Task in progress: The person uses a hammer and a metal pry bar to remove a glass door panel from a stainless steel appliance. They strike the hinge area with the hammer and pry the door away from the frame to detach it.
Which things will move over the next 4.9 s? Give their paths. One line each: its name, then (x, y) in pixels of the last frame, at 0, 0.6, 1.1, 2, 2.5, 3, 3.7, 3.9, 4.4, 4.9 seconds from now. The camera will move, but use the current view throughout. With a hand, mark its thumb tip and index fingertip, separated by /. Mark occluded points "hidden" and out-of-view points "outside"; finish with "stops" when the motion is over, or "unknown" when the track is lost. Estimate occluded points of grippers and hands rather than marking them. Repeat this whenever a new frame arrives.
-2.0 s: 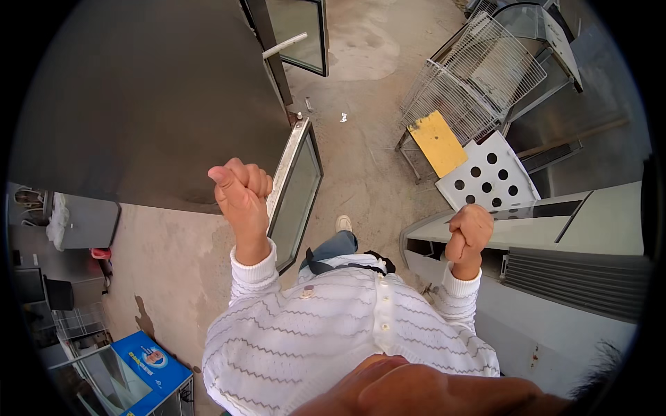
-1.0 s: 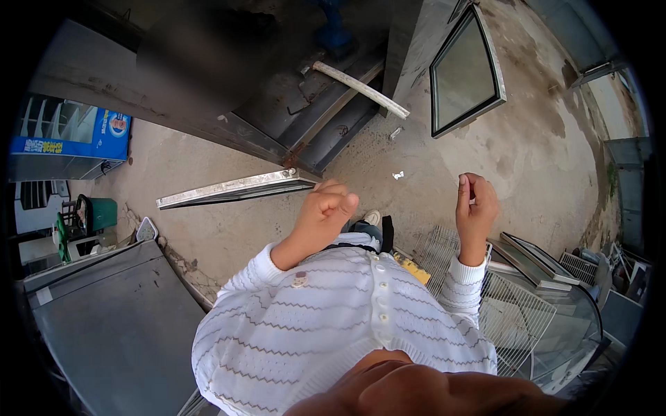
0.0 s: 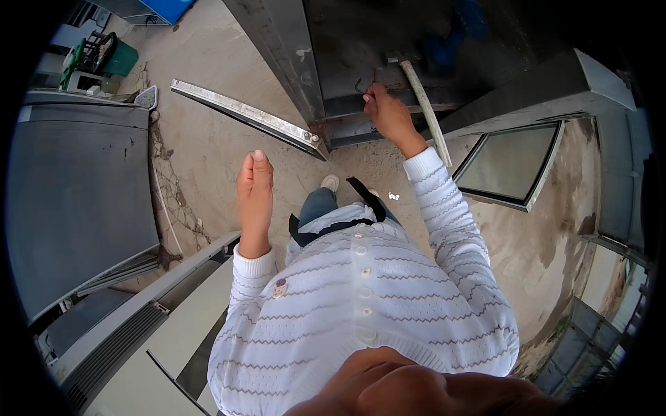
small L-shaped metal hex key: (360, 90) (340, 140) (341, 139) (330, 127) (321, 117) stops
metal-framed glass door with white hinge pin: (250, 119) (250, 119) (251, 115) (296, 141) (299, 147) (300, 149) (298, 152) (302, 153) (263, 138) (262, 137)
left hand: (257, 153)/(268, 171) (316, 144)/(309, 134) (323, 145)/(312, 135) (315, 132)/(304, 126) (323, 134)/(306, 130) (328, 131)/(309, 127) (324, 128)/(307, 125) stops
right hand: (367, 99)/(371, 98) (349, 137)/(345, 136) (350, 138)/(348, 134) (343, 129)/(341, 129) (336, 125)/(334, 122) (337, 121)/(332, 116) (334, 119)/(331, 116) (334, 119)/(331, 116) stops

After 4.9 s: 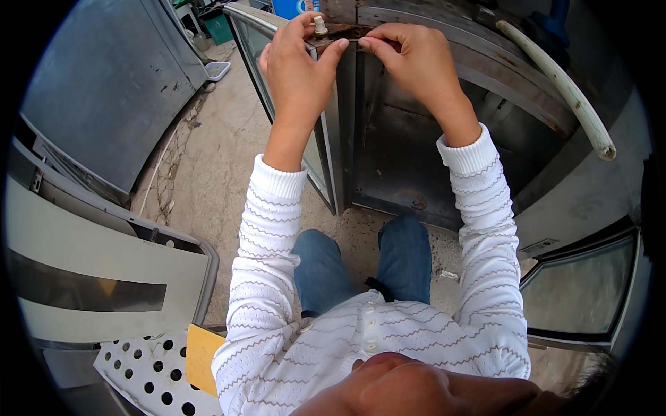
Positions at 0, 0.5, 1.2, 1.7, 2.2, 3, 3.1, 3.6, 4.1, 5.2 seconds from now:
small L-shaped metal hex key: (354, 41) (354, 42) (359, 42) (357, 45) (363, 48) (365, 48) (365, 48) (354, 47) (341, 55) (362, 54)
left hand: (344, 42)/(315, 15) (345, 42)/(317, 15) (343, 42)/(317, 16) (344, 42)/(317, 16) (342, 44)/(318, 16) (346, 44)/(319, 15) (348, 45)/(318, 16) (375, 47)/(316, 16) (360, 58)/(314, 17) (361, 52)/(318, 13)
right hand: (366, 41)/(371, 37) (366, 45)/(373, 43) (379, 47)/(399, 46) (374, 50)/(393, 50) (378, 43)/(387, 67) (386, 45)/(373, 52) (385, 44)/(374, 47) (388, 47)/(369, 47) (356, 80)/(365, 61) (377, 61)/(375, 58)

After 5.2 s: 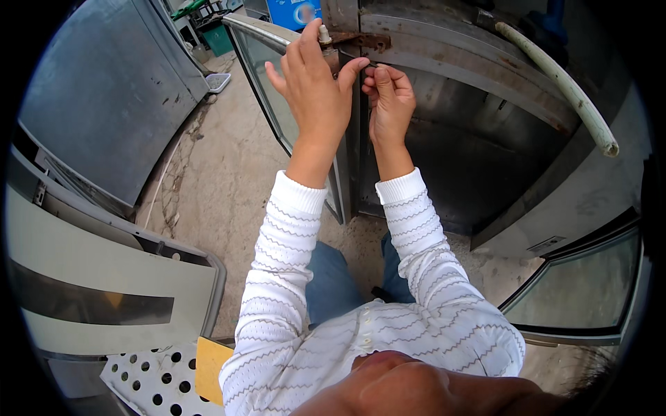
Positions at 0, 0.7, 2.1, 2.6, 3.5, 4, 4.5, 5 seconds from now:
small L-shaped metal hex key: (364, 62) (361, 51) (364, 50) (362, 47) (348, 52) (346, 48) (348, 49) (357, 52)
metal-framed glass door with white hinge pin: (278, 104) (277, 104) (275, 106) (274, 104) (282, 95) (299, 80) (305, 77) (281, 90)
left hand: (364, 60)/(320, 22) (360, 52)/(321, 22) (350, 51)/(325, 22) (351, 49)/(324, 22) (338, 78)/(278, 44) (340, 81)/(283, 43) (348, 72)/(299, 24) (352, 52)/(331, 34)
right hand: (380, 68)/(377, 65) (370, 46)/(369, 48) (382, 46)/(381, 51) (378, 48)/(384, 47) (368, 54)/(373, 52) (365, 50)/(370, 52) (367, 53)/(370, 54) (371, 55)/(379, 59)

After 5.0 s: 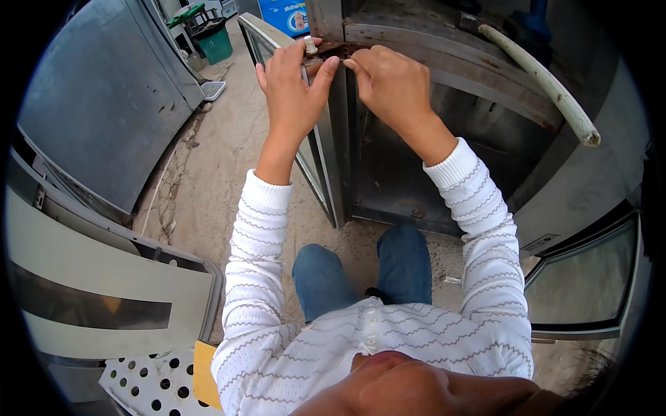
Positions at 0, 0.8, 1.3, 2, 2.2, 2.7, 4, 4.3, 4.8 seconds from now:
metal-framed glass door with white hinge pin: (271, 99) (266, 81) (266, 76) (266, 78) (266, 77) (270, 84) (269, 64) stops
left hand: (337, 61)/(317, 43) (318, 56)/(315, 45) (316, 56)/(316, 45) (318, 57)/(318, 45) (324, 65)/(317, 45) (323, 77)/(315, 49) (357, 116)/(362, 121) (359, 113)/(370, 122) (362, 121)/(380, 130)
right hand: (354, 63)/(363, 67) (339, 65)/(355, 69) (340, 62)/(356, 72) (343, 62)/(358, 74) (342, 63)/(357, 72) (342, 71)/(350, 71) (370, 116)/(353, 120) (375, 123)/(361, 127) (370, 119)/(364, 128)

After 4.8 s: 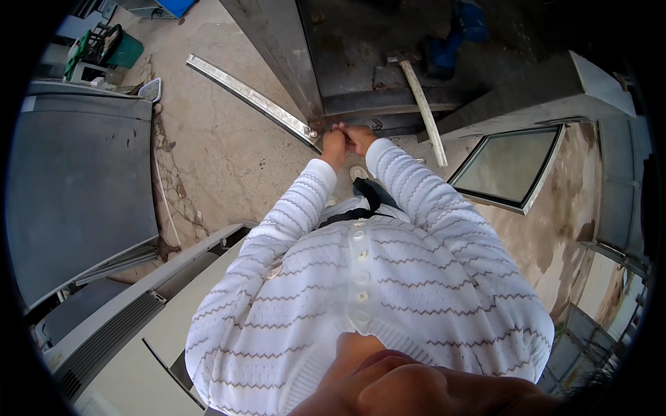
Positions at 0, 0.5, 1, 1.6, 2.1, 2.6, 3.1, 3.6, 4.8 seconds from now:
left hand: (335, 123)/(346, 124) (336, 124)/(346, 127) (337, 126)/(346, 129) (338, 126)/(345, 129) (335, 123)/(344, 126) (338, 124)/(344, 127) (337, 134)/(339, 131) (341, 136)/(344, 133) (336, 112)/(346, 122)

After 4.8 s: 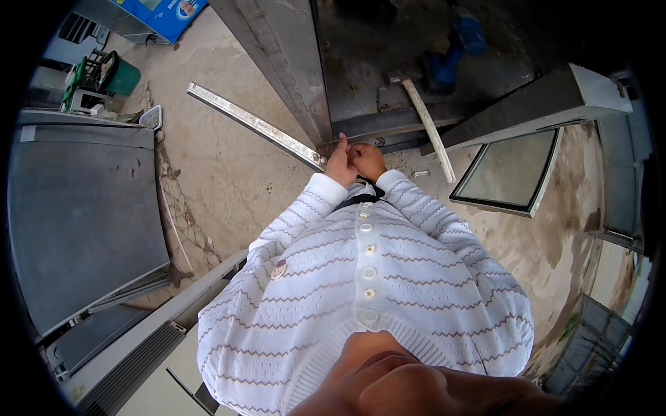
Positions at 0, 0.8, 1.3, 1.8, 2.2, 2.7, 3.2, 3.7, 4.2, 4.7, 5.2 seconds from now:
small L-shaped metal hex key: hidden hidden hidden hidden hidden (343, 156) (343, 163) (335, 159) (333, 156) (326, 155) (323, 153)
metal-framed glass door with white hinge pin: (256, 125) (256, 125) (256, 125) (256, 125) (256, 125) (256, 125) (256, 125) (273, 143) (287, 160) (288, 158) (277, 153)
left hand: (342, 136)/(352, 146) (338, 132)/(353, 139) (340, 130)/(356, 139) (342, 131)/(355, 141) (346, 127)/(355, 136) (329, 157)/(332, 160) (307, 164)/(304, 163) (320, 168)/(299, 141) (322, 164)/(311, 139) (318, 160)/(306, 137) (310, 157)/(297, 135)
right hand: (349, 152)/(350, 154) (349, 149)/(349, 152) (348, 149)/(349, 150) (347, 153)/(348, 150) (342, 152)/(343, 149) (351, 151)/(355, 156) (354, 162)/(358, 168) (340, 166)/(343, 166) (344, 155)/(341, 155) (336, 155)/(338, 154) (336, 150)/(331, 149)

